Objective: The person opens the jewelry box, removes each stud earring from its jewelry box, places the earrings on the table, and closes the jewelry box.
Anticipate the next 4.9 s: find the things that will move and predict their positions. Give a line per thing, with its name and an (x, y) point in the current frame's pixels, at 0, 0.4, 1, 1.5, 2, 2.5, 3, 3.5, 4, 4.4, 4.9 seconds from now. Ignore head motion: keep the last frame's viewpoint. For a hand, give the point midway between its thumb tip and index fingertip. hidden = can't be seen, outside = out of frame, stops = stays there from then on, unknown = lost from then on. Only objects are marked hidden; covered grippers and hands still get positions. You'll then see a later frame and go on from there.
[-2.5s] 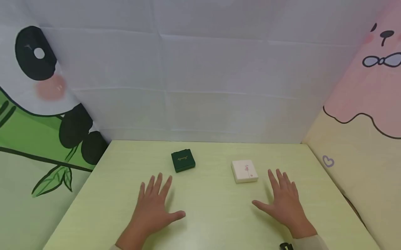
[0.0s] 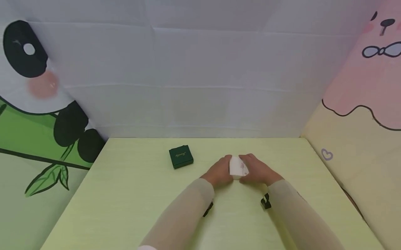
white jewelry box lid with pink print: (239, 166) (232, 169) (213, 178) (206, 180) (206, 180) (207, 181) (207, 181) (207, 182) (207, 181) stops
white jewelry box base with black insert: hidden hidden (212, 188) (205, 188) (205, 187) (204, 183) stops
left hand: (226, 166) (218, 168) (198, 178) (192, 180) stops
right hand: (235, 167) (226, 171) (208, 179) (201, 180) (200, 181) (199, 181) (199, 180) (199, 181) (199, 180) stops

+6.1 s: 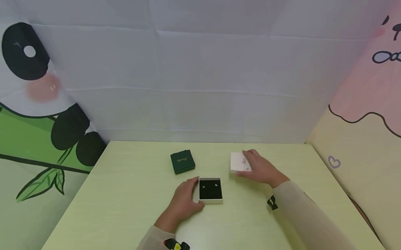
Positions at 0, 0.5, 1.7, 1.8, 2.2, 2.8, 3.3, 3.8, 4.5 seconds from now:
right hand: (234, 162) (235, 159) (232, 162) (233, 161) (238, 162) (230, 172) (215, 182) (211, 183) (210, 184)

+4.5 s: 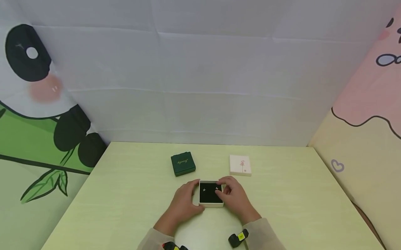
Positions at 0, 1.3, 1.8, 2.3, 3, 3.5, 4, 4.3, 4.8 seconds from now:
small silver stud earring: (217, 188) (217, 185) (216, 185) (216, 185) (235, 177) (240, 178) stops
right hand: (210, 187) (211, 187) (211, 187) (211, 187) (229, 178) (234, 178) stops

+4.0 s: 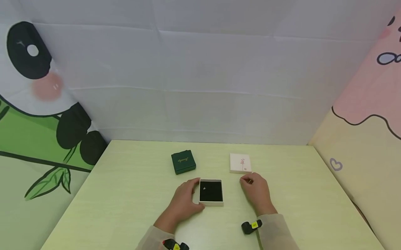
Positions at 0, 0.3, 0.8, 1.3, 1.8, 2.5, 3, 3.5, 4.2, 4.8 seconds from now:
small silver stud earring: (241, 179) (240, 180) (239, 180) (240, 179) (238, 184) (236, 192) stops
left hand: (196, 190) (196, 190) (196, 190) (196, 190) (196, 190) (191, 197) stops
right hand: (235, 179) (235, 180) (235, 181) (235, 178) (224, 178) (202, 191) (195, 194) stops

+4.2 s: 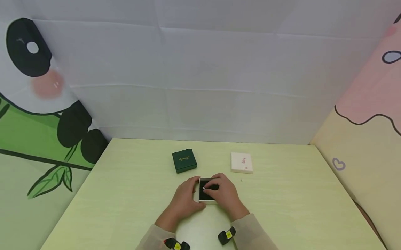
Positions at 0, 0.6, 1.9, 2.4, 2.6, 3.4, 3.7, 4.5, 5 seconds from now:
small silver stud earring: (204, 188) (203, 188) (207, 187) (210, 186) (211, 187) (229, 178) (234, 178) stops
right hand: (199, 189) (198, 187) (203, 188) (206, 186) (207, 186) (225, 178) (229, 178) stops

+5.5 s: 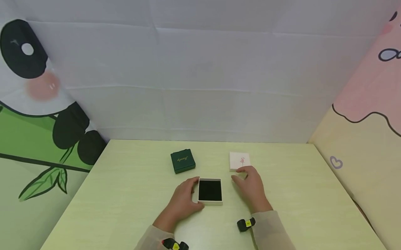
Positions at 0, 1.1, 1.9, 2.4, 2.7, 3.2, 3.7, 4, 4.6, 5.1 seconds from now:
white jewelry box lid with pink print: (240, 161) (240, 161) (238, 160) (239, 160) (239, 160) (238, 159) (228, 167) (223, 171) (214, 183) (212, 186)
right hand: (229, 174) (235, 157) (230, 161) (230, 160) (230, 161) (230, 160) (219, 168) (214, 172) (205, 183) (203, 186)

